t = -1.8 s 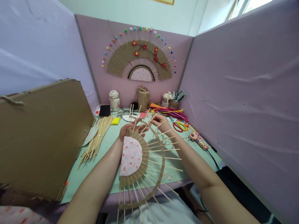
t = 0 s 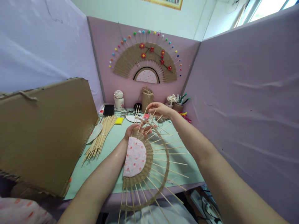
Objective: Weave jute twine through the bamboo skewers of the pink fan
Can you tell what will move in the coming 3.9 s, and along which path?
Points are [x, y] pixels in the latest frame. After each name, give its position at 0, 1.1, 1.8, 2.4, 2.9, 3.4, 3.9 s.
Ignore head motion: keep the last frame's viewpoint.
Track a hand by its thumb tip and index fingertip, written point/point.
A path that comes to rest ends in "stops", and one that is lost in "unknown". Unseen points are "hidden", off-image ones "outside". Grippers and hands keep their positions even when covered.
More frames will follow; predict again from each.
pink fan with bamboo skewers: [149, 161] [150, 161] [150, 161] [151, 162] [156, 167] stops
jute twine: [147, 112] [148, 108] [140, 104] [136, 114] [140, 118] [143, 114] [152, 108]
left hand: [138, 125]/[149, 120] [141, 124]/[149, 122] [141, 124]/[148, 121] [141, 119]/[150, 120] [144, 118]/[154, 117] [148, 120]/[151, 117] [149, 122]/[151, 118]
right hand: [149, 111]/[148, 108] [149, 109]/[147, 107] [139, 104]/[139, 101] [137, 115]/[137, 113] [142, 120]/[141, 119] [143, 114]/[143, 112] [153, 107]/[153, 107]

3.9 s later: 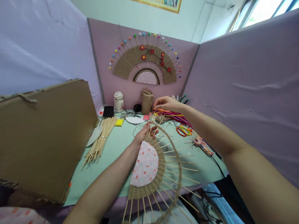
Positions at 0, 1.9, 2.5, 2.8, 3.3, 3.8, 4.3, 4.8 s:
pink fan with bamboo skewers: [160, 171] [153, 168] [150, 168] stops
jute twine: [154, 110] hidden [155, 115] [155, 115] [157, 131] [156, 133] [156, 133] [160, 124]
left hand: [151, 123]/[152, 120] [142, 121]/[144, 121] [142, 122]/[143, 123] [142, 122]/[142, 123] [141, 122]/[143, 123] [144, 127]/[145, 124] [145, 129]/[149, 125] [144, 129]/[147, 125]

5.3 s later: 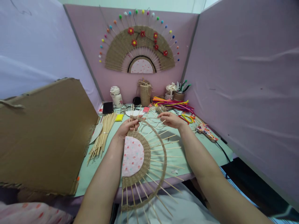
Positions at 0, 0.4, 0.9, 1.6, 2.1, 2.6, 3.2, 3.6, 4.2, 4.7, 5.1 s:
pink fan with bamboo skewers: [147, 160] [145, 161] [145, 160] [142, 157] [140, 153] [139, 150] [138, 148] [136, 147] [136, 145] [136, 145] [139, 144]
jute twine: [158, 118] [153, 129] [154, 129] [159, 124] [160, 119] [152, 130] [149, 125] [149, 124] [155, 121] [155, 120] [157, 121]
left hand: [138, 120]/[142, 116] [133, 123]/[137, 116] [129, 125]/[138, 113] [119, 116]/[135, 112] [119, 116]/[130, 110] [117, 115]/[128, 109] [115, 115]/[124, 108] [115, 114]/[124, 108] [116, 114]/[126, 111] [116, 114]/[125, 111] [114, 114]/[122, 108]
right hand: [162, 118]/[159, 117] [156, 130]/[153, 130] [157, 129]/[154, 130] [162, 122]/[159, 123] [162, 116]/[160, 119] [153, 132]/[152, 133] [151, 127]/[149, 126] [153, 125]/[149, 124] [158, 122]/[155, 122] [158, 120]/[156, 121] [160, 120]/[158, 120]

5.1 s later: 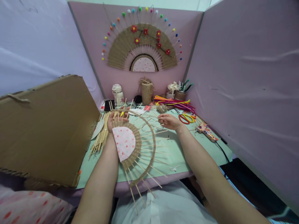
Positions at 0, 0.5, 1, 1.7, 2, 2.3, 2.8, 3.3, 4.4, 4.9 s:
pink fan with bamboo skewers: [138, 141] [137, 142] [139, 141] [141, 141] [141, 151] [139, 151] [139, 128] [139, 128] [137, 125] [134, 122]
jute twine: [157, 119] [156, 121] [153, 125] [150, 124] [148, 132] [150, 131] [157, 115] [160, 117] [155, 119] [154, 119]
left hand: [115, 111]/[123, 105] [115, 111]/[125, 106] [116, 111]/[123, 105] [119, 113]/[125, 107] [126, 118]/[133, 119] [127, 141]/[129, 137] [129, 122]/[129, 118] [128, 124]/[128, 121] [124, 121]/[126, 118] [122, 119]/[120, 116]
right hand: [160, 119]/[158, 118] [160, 115]/[157, 120] [154, 125]/[153, 125] [152, 128]/[146, 125] [155, 133]/[148, 133] [154, 131]/[149, 131] [159, 116]/[156, 115] [162, 115]/[161, 118] [164, 110]/[155, 120] [164, 109]/[156, 118]

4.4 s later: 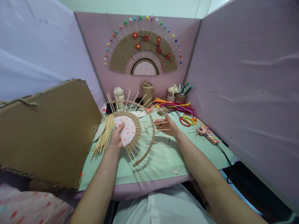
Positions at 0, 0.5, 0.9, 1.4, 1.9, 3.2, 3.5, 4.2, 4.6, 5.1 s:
pink fan with bamboo skewers: [138, 127] [135, 124] [132, 121] [133, 121] [133, 121] [124, 115] [126, 116] [133, 122] stops
jute twine: [156, 122] [155, 121] [160, 117] [160, 119] [155, 122] [158, 119] [151, 127] [152, 127] [151, 128] [153, 126]
left hand: [125, 123]/[127, 121] [124, 122]/[122, 119] [120, 122]/[118, 118] [120, 122]/[118, 118] [120, 122]/[118, 118] [113, 121]/[109, 118] [114, 122]/[113, 119] [121, 124]/[123, 121] stops
right hand: [165, 112]/[156, 122] [164, 112]/[156, 121] [164, 114]/[161, 118] [166, 112]/[161, 119] [163, 113]/[154, 122] [165, 114]/[160, 119] [155, 122]/[153, 127] [151, 125]/[154, 127] [151, 127]/[152, 128] [153, 124]/[151, 124]

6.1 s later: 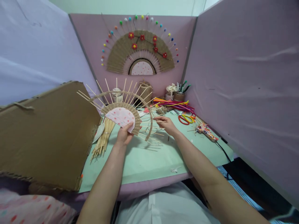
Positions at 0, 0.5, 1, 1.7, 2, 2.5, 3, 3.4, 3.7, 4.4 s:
pink fan with bamboo skewers: [128, 107] [122, 105] [120, 105] [118, 105] [129, 107] [126, 109] [124, 99] [123, 100] [117, 100] [127, 103]
jute twine: [153, 119] [153, 118] [155, 118] [155, 122] [151, 131] [152, 131] [152, 125] [151, 123] [153, 121] [154, 130]
left hand: [134, 122]/[135, 118] [130, 121]/[128, 117] unknown
right hand: [156, 121]/[153, 119] [157, 121]/[153, 118] [160, 120]/[155, 118] [158, 118]/[156, 121] [153, 132]/[153, 133] [153, 131]/[153, 133] [154, 124]/[152, 127] [153, 124]/[151, 123] [154, 122]/[152, 122] [155, 130]/[154, 131]

